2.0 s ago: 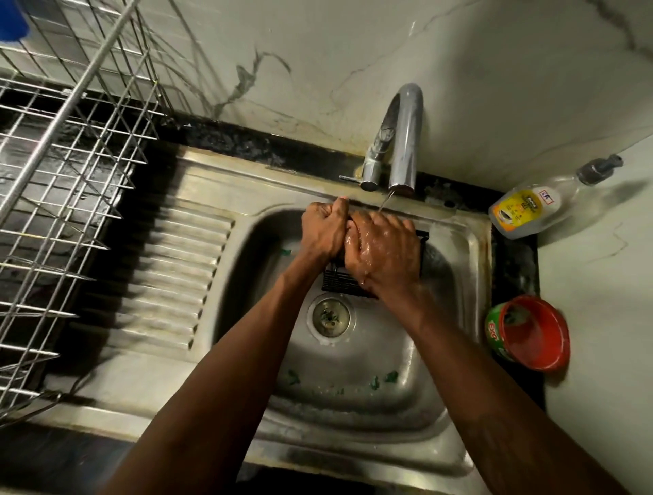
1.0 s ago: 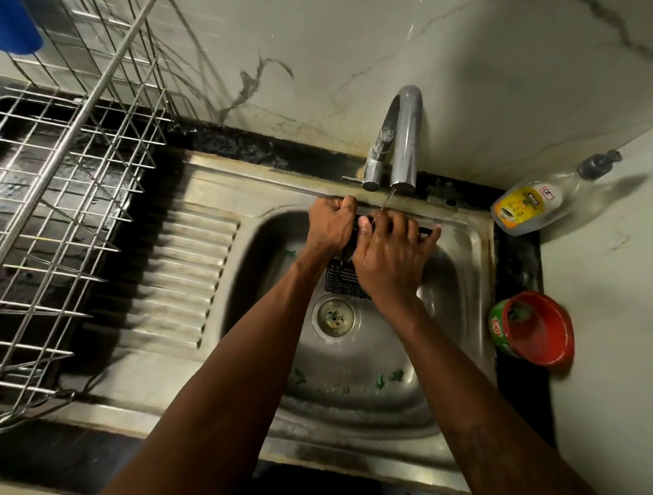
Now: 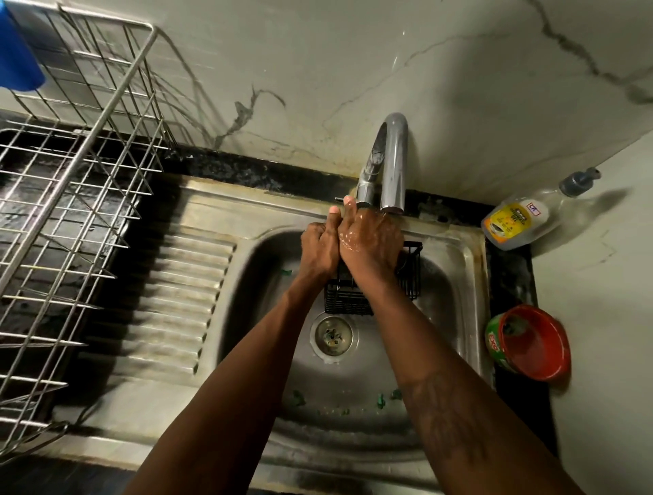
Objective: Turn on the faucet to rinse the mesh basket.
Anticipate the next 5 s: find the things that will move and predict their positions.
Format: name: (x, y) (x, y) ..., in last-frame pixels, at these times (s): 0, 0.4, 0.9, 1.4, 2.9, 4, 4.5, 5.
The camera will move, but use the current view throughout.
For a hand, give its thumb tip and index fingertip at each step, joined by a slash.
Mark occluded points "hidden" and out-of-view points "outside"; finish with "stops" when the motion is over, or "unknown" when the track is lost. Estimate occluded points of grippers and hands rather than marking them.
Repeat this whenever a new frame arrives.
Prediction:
black wire mesh basket: (371, 276) (368, 282) (366, 267) (366, 274) (367, 276) (354, 273) (362, 283) (381, 295)
left hand: (335, 209)/(345, 245) (331, 216)/(337, 249) (328, 199)/(329, 231) (332, 201)/(333, 238) (334, 206)/(340, 242) (322, 213)/(329, 235) (329, 227)/(337, 256) (314, 235)/(324, 260)
right hand: (351, 203)/(356, 232) (339, 234)/(348, 256) (347, 237)/(344, 233) (344, 238)/(350, 267) (345, 232)/(359, 243) (347, 218)/(357, 235) (327, 221)/(333, 238) (328, 249)/(335, 267)

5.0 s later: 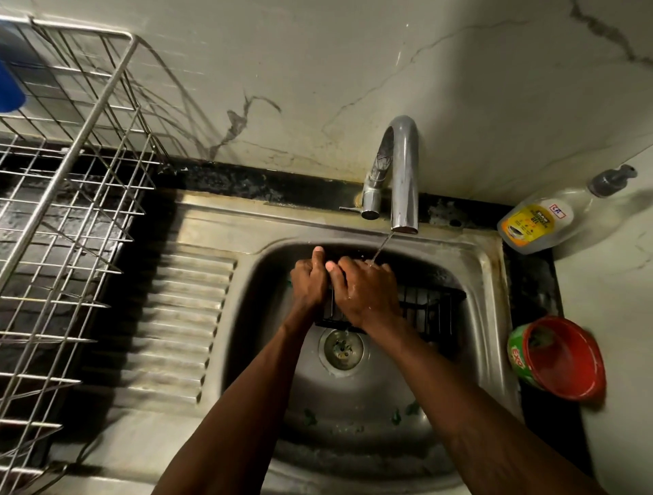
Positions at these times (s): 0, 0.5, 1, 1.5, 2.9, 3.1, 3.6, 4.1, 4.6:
black wire mesh basket: (392, 308) (381, 306) (376, 303) (368, 301) (374, 302) (370, 301) (372, 291) (371, 284) (360, 284)
left hand: (318, 246)/(330, 272) (314, 259)/(321, 268) (314, 254)/(321, 267) (312, 252)/(319, 266) (317, 249)/(320, 270) (318, 247)/(318, 272) (352, 239)/(353, 271) (337, 222)/(349, 263) (325, 233)/(339, 241)
right hand: (334, 262)/(342, 279) (318, 266)/(325, 274) (345, 259)/(348, 278) (364, 258)/(384, 290) (402, 262)/(412, 298) (404, 262)/(412, 295) (355, 240)/(363, 257) (363, 218)/(374, 253) (344, 231)/(351, 241)

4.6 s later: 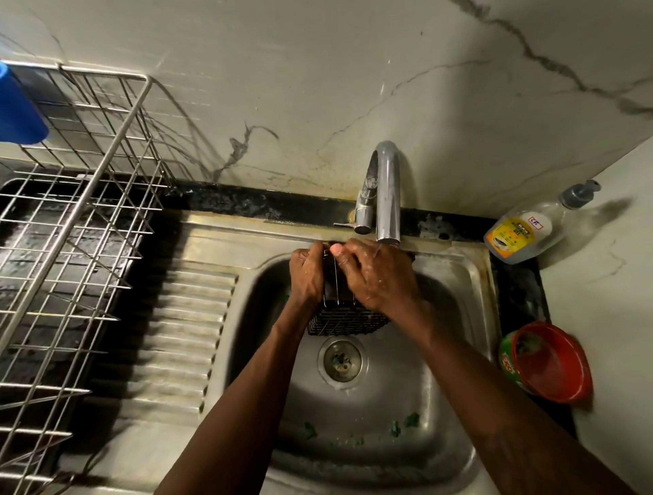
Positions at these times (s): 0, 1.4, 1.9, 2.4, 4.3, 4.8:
black wire mesh basket: (355, 296) (363, 323) (363, 329) (363, 328) (356, 320) (349, 317)
left hand: (321, 248)/(335, 256) (324, 270)/(340, 285) unknown
right hand: (338, 246)/(345, 255) (334, 267)/(351, 254) (329, 268)/(342, 249) (364, 275)/(392, 276) (355, 274)/(378, 289) (381, 276)/(408, 300)

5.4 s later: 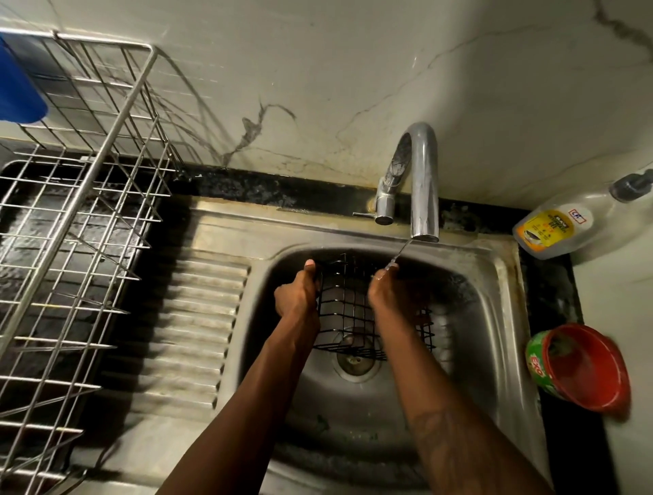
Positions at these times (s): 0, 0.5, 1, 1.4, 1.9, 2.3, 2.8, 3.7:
left hand: (310, 260)/(309, 285) (311, 260)/(306, 281) (310, 263)/(311, 284) (317, 250)/(309, 283) (308, 269)/(305, 288) (315, 256)/(304, 281) (325, 249)/(311, 276) (320, 248)/(301, 276)
right hand: (394, 261)/(408, 288) (348, 255)/(386, 255) (394, 282)/(420, 278) (388, 260)/(414, 284) (332, 279)/(334, 254) (376, 272)/(381, 248) (419, 265)/(419, 294) (386, 251)/(402, 284)

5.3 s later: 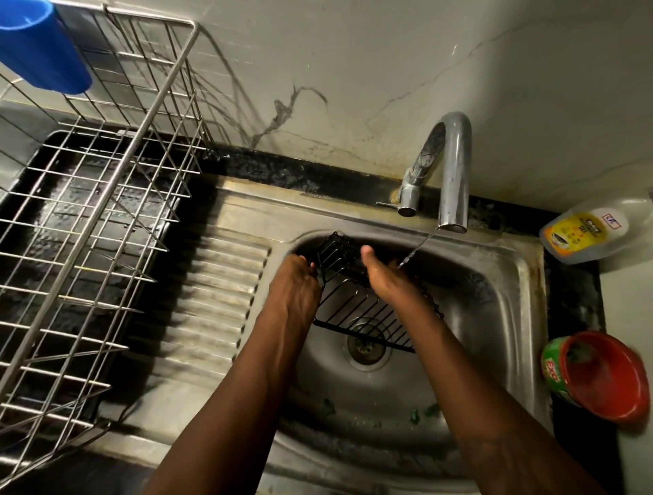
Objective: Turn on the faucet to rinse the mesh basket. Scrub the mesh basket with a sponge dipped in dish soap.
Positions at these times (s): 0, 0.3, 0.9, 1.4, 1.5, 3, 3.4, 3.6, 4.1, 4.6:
black wire mesh basket: (369, 300) (367, 296) (371, 294) (404, 299) (406, 295) (387, 317) (386, 319) (386, 317) (378, 317) (378, 317)
chrome faucet lever: (387, 204) (387, 204) (387, 204) (387, 204) (387, 204) (387, 204) (397, 200) (401, 201) (412, 203) (412, 203)
right hand: (387, 253)/(406, 278) (400, 253)/(405, 273) (385, 233)/(404, 259) (410, 239)/(408, 273) (426, 244)/(416, 279) (441, 283)/(435, 287) (443, 282)/(437, 285) (442, 278)/(435, 281) (518, 305)/(515, 298) (568, 362)/(565, 357)

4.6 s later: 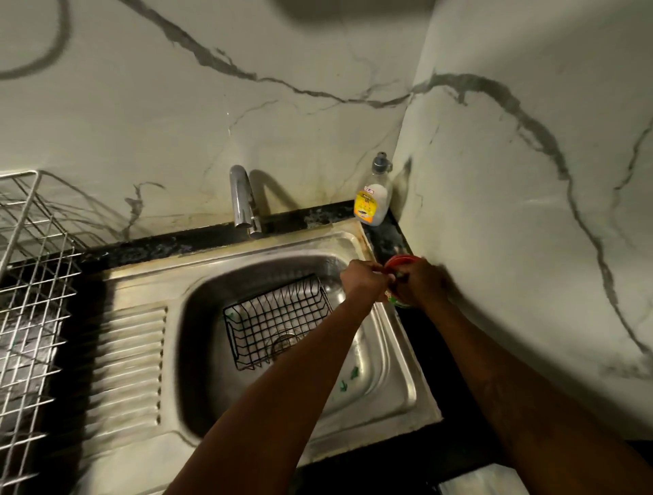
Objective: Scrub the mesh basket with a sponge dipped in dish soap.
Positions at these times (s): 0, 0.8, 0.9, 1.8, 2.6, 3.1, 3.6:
black wire mesh basket: (279, 322) (279, 322) (279, 322) (279, 322) (292, 323) (291, 323) (287, 322)
small green sponge: hidden hidden hidden (270, 297) (257, 298) (250, 296) (316, 277)
left hand: (395, 283)/(389, 275) (390, 286)/(389, 275) (389, 284)/(387, 276) (225, 318)/(231, 319) (239, 326)/(243, 335) stops
right hand: (381, 279)/(387, 279) (388, 278)/(402, 264) (388, 276)/(406, 260) (267, 299)/(267, 291) (260, 298)/(260, 301) (251, 302)/(248, 310) (313, 289)/(311, 274)

